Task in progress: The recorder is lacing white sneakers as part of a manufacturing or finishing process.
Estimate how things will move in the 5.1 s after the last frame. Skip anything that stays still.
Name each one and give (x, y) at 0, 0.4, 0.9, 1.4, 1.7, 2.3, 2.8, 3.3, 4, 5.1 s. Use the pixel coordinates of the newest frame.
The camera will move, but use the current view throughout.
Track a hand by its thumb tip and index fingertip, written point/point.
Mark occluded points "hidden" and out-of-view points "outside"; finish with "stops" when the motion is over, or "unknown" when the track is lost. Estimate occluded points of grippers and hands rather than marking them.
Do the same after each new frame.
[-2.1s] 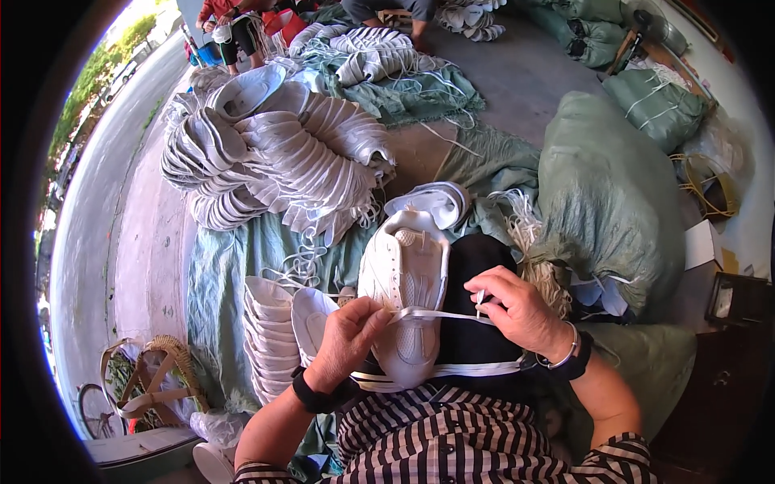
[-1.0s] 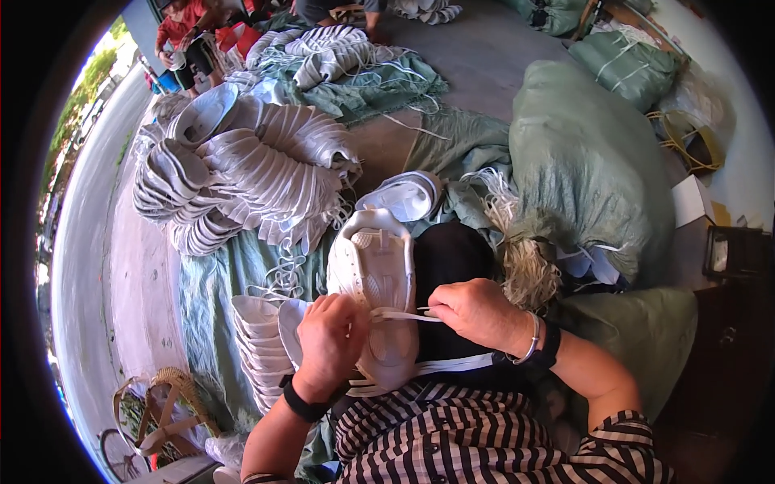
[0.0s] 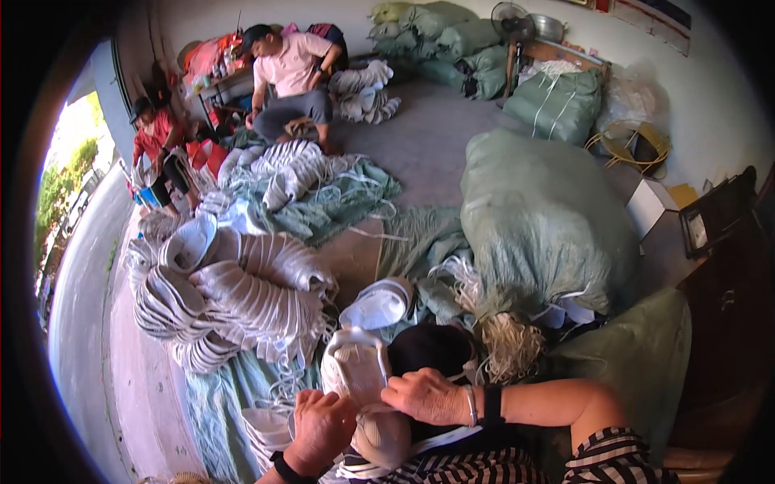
white sneaker: (364, 393) (351, 379) (347, 382) (357, 394) (361, 395) (361, 395) (369, 400) stops
white shoelace: (375, 408) (371, 408) (377, 410) (378, 408) (391, 411) (359, 418) (372, 404) (374, 406) (380, 399) (370, 402)
left hand: (350, 415)/(348, 416) (347, 417)/(356, 399) (355, 407)/(349, 397) (376, 379)/(371, 386) (396, 398)/(379, 398) (343, 388)/(344, 390) (141, 418)/(145, 414) (298, 416)/(301, 407) (352, 406)/(343, 399) (327, 382)/(331, 379)
right hand: (399, 399)/(397, 396) (388, 401)/(382, 396) (391, 401)/(391, 397) (394, 398)/(394, 394) (404, 396)/(401, 394) (371, 412)/(364, 402) (583, 248)/(580, 251) (454, 335)/(451, 339) (427, 325)/(422, 328) (387, 406)/(389, 404)

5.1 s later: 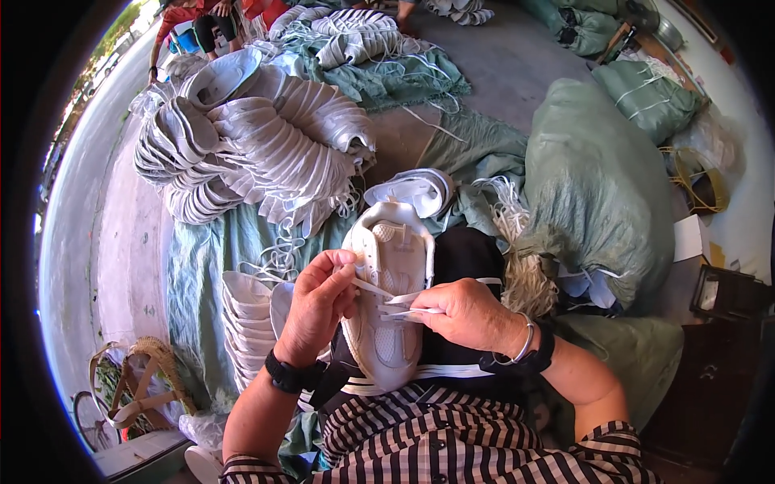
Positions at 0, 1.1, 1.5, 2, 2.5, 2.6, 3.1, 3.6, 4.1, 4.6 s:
left hand: (349, 264)/(354, 261) (239, 229)/(243, 209) (252, 258)/(258, 248) (358, 309)/(355, 289) (360, 286)/(362, 286) (336, 279)/(344, 279) (325, 281)/(330, 274) (371, 306)/(364, 316) (369, 295)/(365, 292) (374, 309)/(384, 283)
right hand: (414, 316)/(414, 313) (436, 316)/(436, 315) (461, 319)/(462, 325) (507, 273)/(501, 271) (438, 304)/(442, 301) (435, 301)/(438, 298) (432, 305)/(433, 300) (433, 301)/(431, 298) (436, 302)/(433, 298) (425, 298)/(426, 295)

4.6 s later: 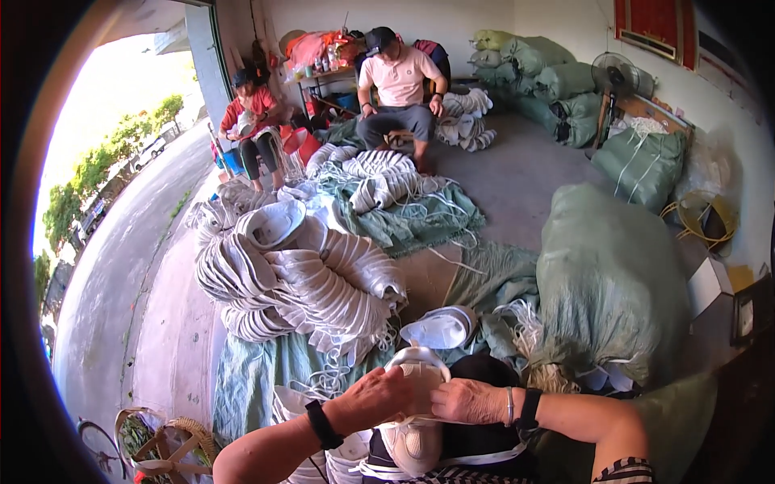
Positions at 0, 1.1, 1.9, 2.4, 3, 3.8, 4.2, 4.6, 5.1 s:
white shoelace: (414, 420) (410, 415) (424, 406) (427, 414) (427, 407) (424, 410) (421, 411) (428, 410) (417, 408)
left hand: (404, 418)/(411, 400) (426, 381)/(435, 375) (234, 357)/(241, 360) (396, 415)/(398, 405) (410, 407)/(399, 394) (391, 389)/(392, 391) (391, 390)/(394, 394) (398, 399)/(399, 396) (365, 385)/(360, 384)
right hand: (445, 410)/(446, 407) (422, 409)/(420, 423) (642, 326)/(637, 328) (501, 372)/(496, 380) (482, 377)/(481, 380) (448, 435)/(450, 424) (438, 438)/(446, 433) (459, 412)/(465, 405) (442, 412)/(443, 416)

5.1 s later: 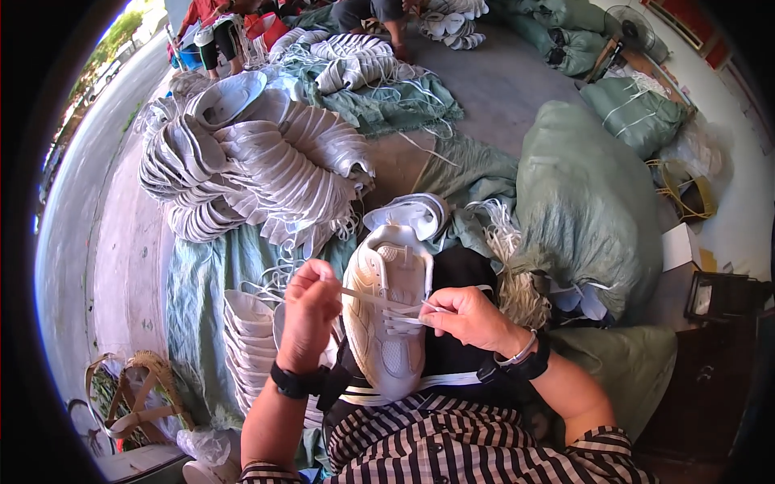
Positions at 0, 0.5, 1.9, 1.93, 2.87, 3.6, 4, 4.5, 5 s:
white shoelace: (397, 310) (397, 315) (400, 318) (401, 319) (390, 321) (381, 321) (380, 322) (394, 321) (408, 315)
left hand: (333, 279)/(326, 279) (280, 286)/(279, 282) (375, 308)/(369, 320) (376, 305)/(370, 318) (370, 314)/(383, 296) (380, 310)/(375, 298) (375, 299)/(377, 299) (385, 286)/(382, 286) (372, 298)/(373, 291)
right hand: (427, 316)/(427, 321) (469, 320)/(469, 328) (433, 307)/(437, 303) (434, 307)/(437, 303) (428, 308)/(432, 305) (400, 299)/(402, 292) (394, 297)/(396, 289) (423, 271)/(422, 269) (461, 268)/(447, 265)

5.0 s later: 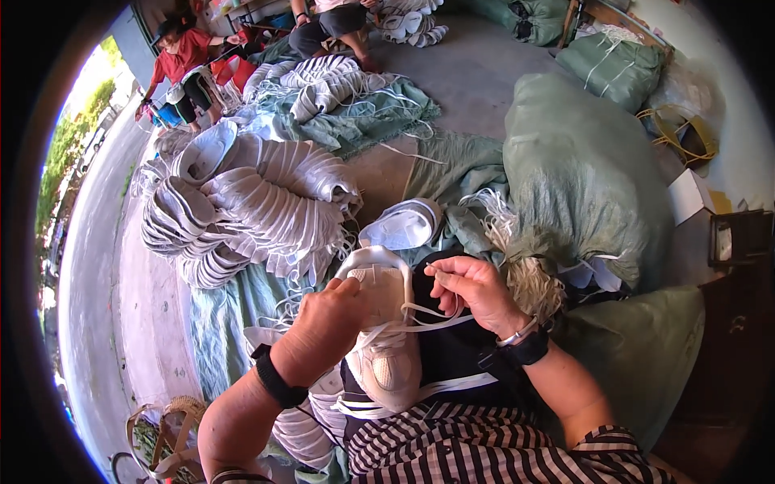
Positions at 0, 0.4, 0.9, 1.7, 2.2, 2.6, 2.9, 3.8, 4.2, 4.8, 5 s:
white shoelace: (395, 328) (403, 327) (428, 316) (418, 328) (390, 335) (400, 331) (391, 332) (380, 322) (379, 326) (391, 318) (391, 320)
left hand: (359, 317)/(359, 311) (376, 316)/(385, 308) (396, 317)/(395, 309) (402, 334)/(405, 320) (370, 310)/(381, 294) (383, 315)/(391, 294) (382, 321)/(381, 314) (282, 293)/(312, 297) (277, 292)/(308, 294) (195, 315)/(206, 302) (317, 342)/(317, 316)
right hand: (439, 273)/(426, 272) (435, 276)/(424, 268) (420, 272)/(418, 274) (414, 306)/(414, 302) (402, 305)/(408, 301) (401, 302)/(403, 304) (416, 284)/(420, 285) (410, 317)/(416, 314) (403, 307)/(420, 316) (623, 245)/(619, 258) (578, 232)/(569, 246)

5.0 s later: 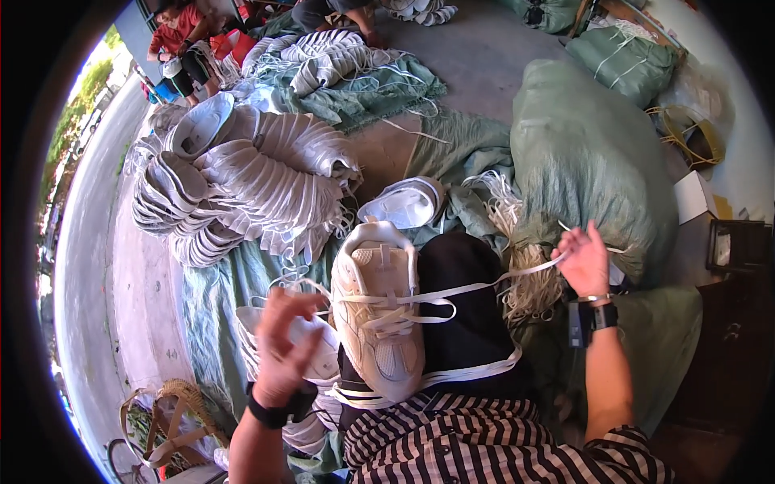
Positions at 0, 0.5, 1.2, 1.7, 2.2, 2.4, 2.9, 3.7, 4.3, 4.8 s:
left hand: (315, 327)/(315, 299) (357, 302)/(356, 294) (343, 312)/(337, 313) (327, 290)/(327, 292) (200, 267)/(206, 265) (209, 281)/(215, 280) (299, 289)/(290, 256) (356, 314)/(359, 323) (362, 298)/(356, 305) (377, 293)/(386, 266)
right hand: (591, 223)/(581, 236) (426, 292)/(427, 278) (438, 320)/(438, 301) (431, 334)/(429, 328) (433, 291)/(430, 279) (452, 303)/(453, 303) (465, 271)/(458, 255) (423, 296)/(428, 293) (429, 288)/(424, 285) (434, 285)/(424, 280)

